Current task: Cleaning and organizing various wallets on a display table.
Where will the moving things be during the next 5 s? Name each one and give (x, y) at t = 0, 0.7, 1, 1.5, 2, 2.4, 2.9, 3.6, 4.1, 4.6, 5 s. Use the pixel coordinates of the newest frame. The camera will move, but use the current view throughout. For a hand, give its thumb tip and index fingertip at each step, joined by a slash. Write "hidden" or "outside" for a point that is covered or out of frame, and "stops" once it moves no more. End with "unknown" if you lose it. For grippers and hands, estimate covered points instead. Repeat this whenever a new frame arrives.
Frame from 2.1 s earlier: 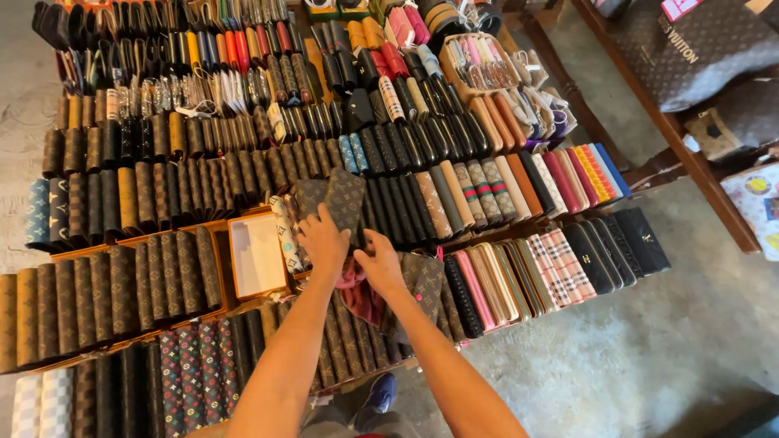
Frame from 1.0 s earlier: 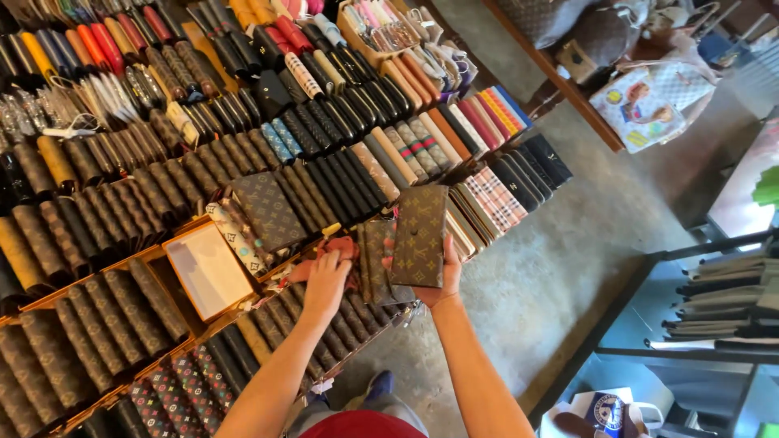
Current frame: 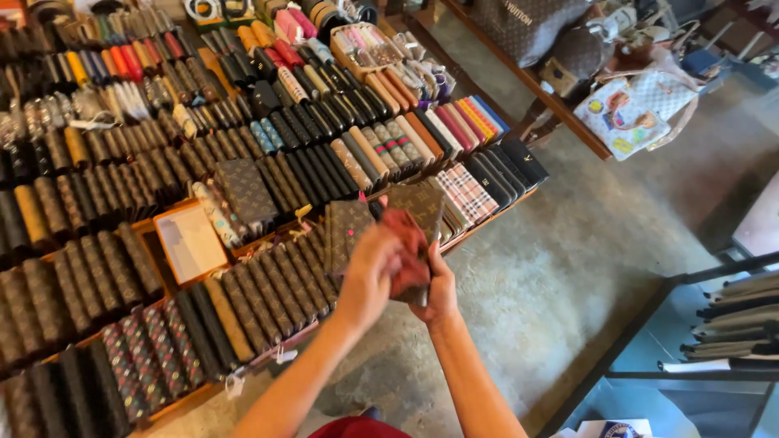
red cleaning cloth: (405, 249) (466, 220) (440, 290) (487, 283) (422, 291) (425, 314) (441, 304) (437, 316) (434, 235) (497, 255) (474, 265)
brown monogram wallet with black lining: (416, 231) (462, 272) (492, 253) (466, 272) (472, 270) (449, 265) (454, 270) (451, 268) (466, 264) (437, 257) (425, 262)
left hand: (405, 253)/(415, 233) (449, 230)/(448, 202) (424, 286)/(434, 265) (470, 286)/(480, 265) (414, 285)/(417, 266) (437, 291)/(422, 265) (451, 277)/(429, 270) (451, 285)/(425, 282) (446, 251)/(447, 232) (485, 271)/(495, 264) (463, 286)/(480, 280)
right hand: (440, 245)/(416, 238) (478, 269)/(448, 254) (508, 263)/(487, 241) (458, 273)/(442, 263) (490, 250)/(463, 246) (430, 293)/(452, 238) (462, 280)/(453, 259) (498, 255)/(486, 253) (508, 252)/(489, 252) (495, 258)/(471, 267) (479, 259)/(466, 261)

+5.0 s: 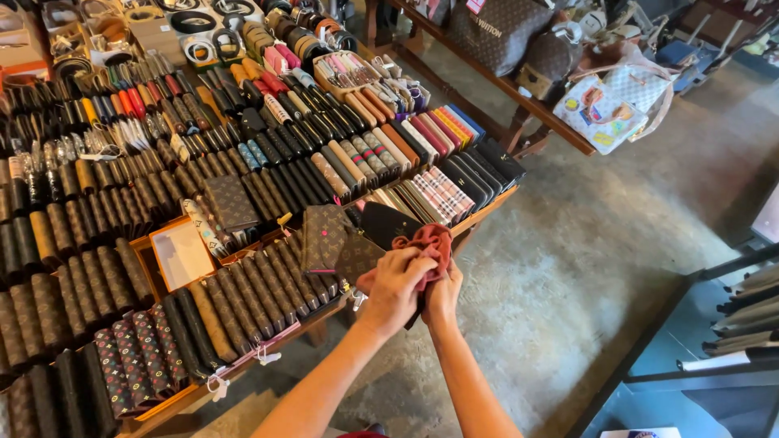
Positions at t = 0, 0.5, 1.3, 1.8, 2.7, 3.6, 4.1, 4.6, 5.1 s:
red cleaning cloth: (432, 249) (333, 242) (270, 302) (271, 300) (274, 296) (273, 277) (272, 266) (308, 252) (355, 264)
brown monogram wallet with black lining: (380, 247) (358, 262) (278, 248) (264, 266) (268, 244) (263, 262) stops
brown monogram wallet with tan lining: (231, 202) (231, 202) (231, 202) (231, 202) (220, 194) (283, 203) (318, 227) (314, 238) (370, 232)
left hand: (425, 272)/(438, 263) (328, 251)/(333, 239) (282, 242)/(281, 244) (303, 279)/(276, 274) (275, 238)/(261, 232) (293, 243)/(292, 227) (279, 282)/(282, 268) (336, 264)/(340, 264) (379, 290)/(377, 274)
right hand: (442, 247)/(430, 249) (404, 243)/(394, 247) (334, 261)/(340, 244) (292, 301)/(318, 270) (297, 277)/(297, 249) (305, 225)/(307, 221) (361, 243)/(340, 233) (364, 242)/(331, 252) (401, 232)/(375, 238)

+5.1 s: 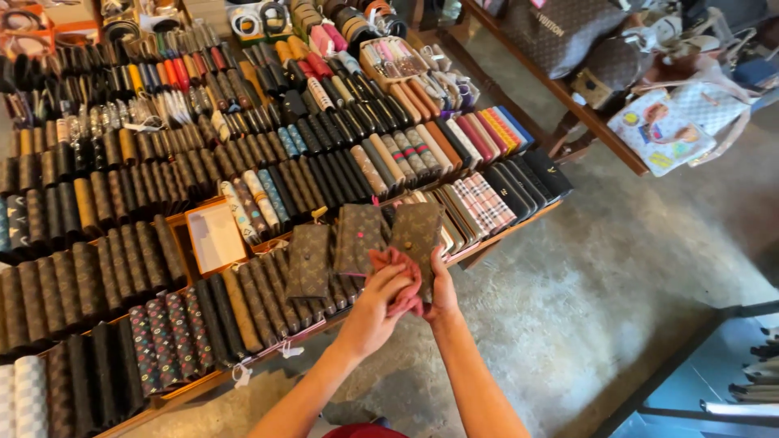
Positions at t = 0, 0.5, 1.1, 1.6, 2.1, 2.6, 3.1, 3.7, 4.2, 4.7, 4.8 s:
red cleaning cloth: (399, 277) (435, 265) (435, 224) (381, 268) (320, 270) (292, 274) (301, 264) (301, 264) (301, 264) (319, 252) (321, 246)
brown monogram wallet with tan lining: (415, 243) (445, 255) (418, 283) (406, 261) (354, 279) (351, 275) (355, 265) (374, 255) (395, 252) (408, 260) (406, 259)
left hand: (415, 302)/(414, 285) (437, 260)/(453, 239) (435, 231)/(440, 215) (389, 266)/(386, 242) (334, 267)/(331, 252) (337, 269)/(341, 264) (361, 265)/(349, 265) (369, 265)/(363, 266) (364, 258)/(366, 268) (336, 262)/(337, 253) (323, 246)/(321, 234)
right hand: (441, 241)/(411, 244) (441, 255)/(416, 240) (438, 271)/(424, 270) (421, 261)/(410, 258) (364, 265)/(347, 278) (358, 259)/(360, 252) (362, 273)/(364, 248) (413, 234)/(421, 227) (452, 248)/(447, 249) (464, 254)/(454, 256) (461, 253)/(451, 253)

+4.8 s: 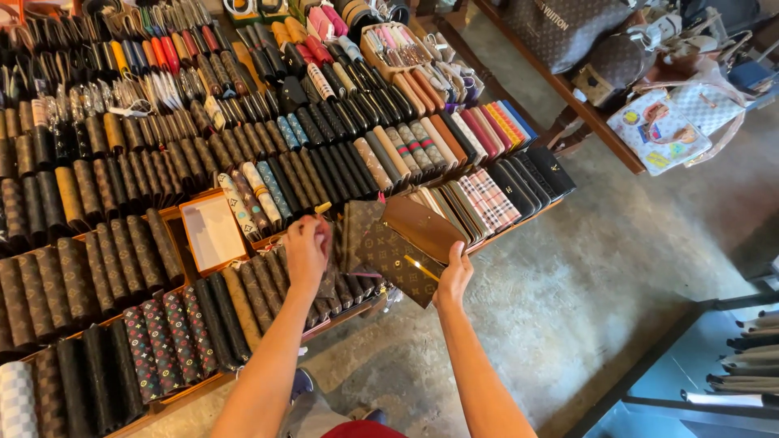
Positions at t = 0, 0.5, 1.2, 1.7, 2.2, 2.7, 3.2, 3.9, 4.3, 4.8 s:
red cleaning cloth: (321, 237) (377, 214) (326, 225) (311, 235) (311, 235) (311, 235) (326, 228) (294, 176) stops
brown monogram wallet with black lining: (297, 266) (297, 266) (297, 266) (297, 266) (297, 266) (297, 266) (297, 266) (299, 248) (261, 251) (251, 260)
brown monogram wallet with tan lining: (409, 249) (404, 251) (398, 242) (392, 249) (390, 253) (377, 251) (363, 245) (348, 243) (332, 257) (281, 256)
left hand: (322, 236)/(319, 224) (385, 233)/(389, 218) (332, 222)/(325, 203) (374, 240)/(365, 221) (388, 248)/(359, 229) (377, 245)/(355, 224) (338, 245)/(333, 222) (322, 260)/(293, 244) (271, 255)/(257, 252) (279, 280)/(249, 276)
right hand: (464, 242)/(453, 242) (437, 238)/(424, 238) (452, 235)/(443, 232) (402, 252)/(415, 223) (381, 264)/(407, 236) (374, 252)/(395, 232) (357, 245)/(386, 233) (339, 246)/(365, 235) (318, 257)/(341, 244) (276, 286)/(290, 253)

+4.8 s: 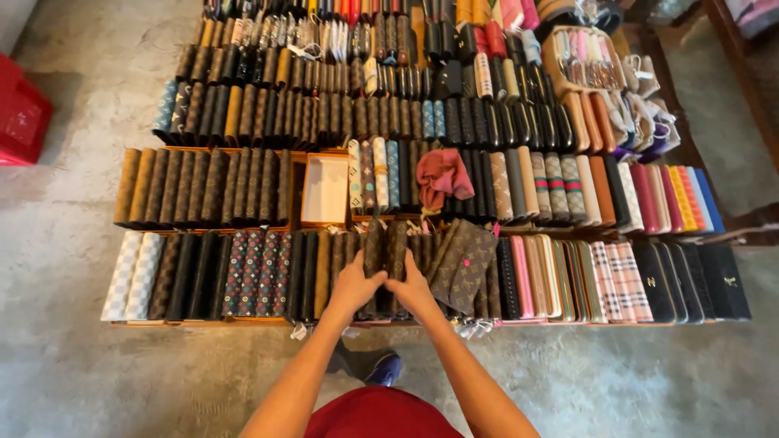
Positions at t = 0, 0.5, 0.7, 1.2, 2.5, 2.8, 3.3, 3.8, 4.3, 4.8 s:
brown monogram wallet with black lining: (374, 253) (304, 178) (298, 161) (307, 165) (292, 175) stops
brown monogram wallet with tan lining: (397, 252) (333, 183) (323, 163) (329, 166) (307, 181) stops
brown monogram wallet with pink snap: (466, 268) (466, 268) (466, 268) (466, 268) (466, 268) (452, 256) (446, 247) (435, 222) (442, 230) (406, 214)
brown monogram long wallet: (441, 255) (441, 255) (441, 255) (441, 255) (441, 255) (437, 256) (427, 246) (422, 223) (426, 234) (387, 218)
left hand: (387, 274)/(362, 254) (312, 202)/(301, 189) (304, 180)/(295, 175) (308, 185)/(306, 185) (400, 209)/(399, 200) (440, 237)/(438, 230) (438, 263)/(433, 236) (425, 239)/(411, 225) (427, 253)/(415, 222) (381, 223)/(385, 208)
right hand: (383, 278)/(405, 250) (326, 213)/(344, 183) (314, 185)/(331, 161) (321, 187)/(335, 160) (400, 218)/(401, 198) (450, 243)/(460, 225) (447, 239)/(464, 250) (433, 245)/(450, 235) (429, 239)/(453, 234) (397, 231)/(416, 208)

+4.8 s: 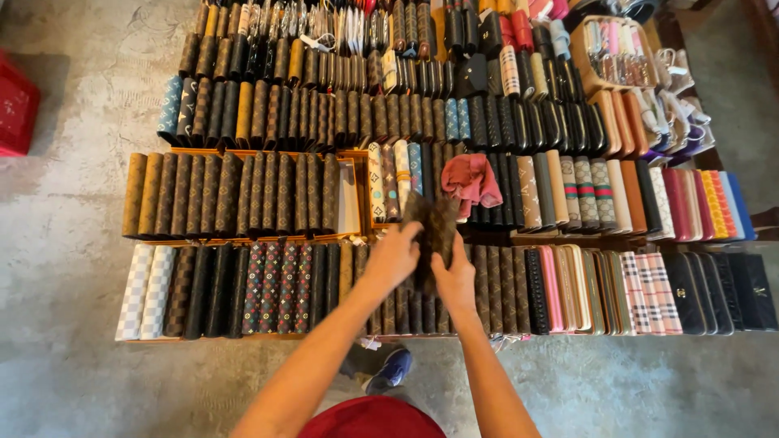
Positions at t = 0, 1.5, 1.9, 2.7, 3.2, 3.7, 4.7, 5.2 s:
brown monogram wallet with pink snap: (444, 237) (372, 173) (369, 166) (369, 170) (354, 181) (344, 172) stops
brown monogram long wallet: (419, 234) (360, 181) (359, 178) (355, 167) (341, 172) (311, 188) (266, 181) (266, 181)
left hand: (417, 245)/(421, 227) (359, 183)/(355, 171) (368, 164)/(350, 160) (355, 161)/(342, 125) (340, 166)/(328, 133) (311, 172)/(301, 161) (316, 153)/(317, 140) (330, 166)/(326, 155)
right hand: (435, 256)/(455, 230) (370, 188)/(385, 168) (360, 194)/(379, 162) (374, 202)/(369, 193) (363, 215)/(357, 193) (328, 175)/(358, 177) (335, 192)/(357, 176) (339, 192)/(358, 174)

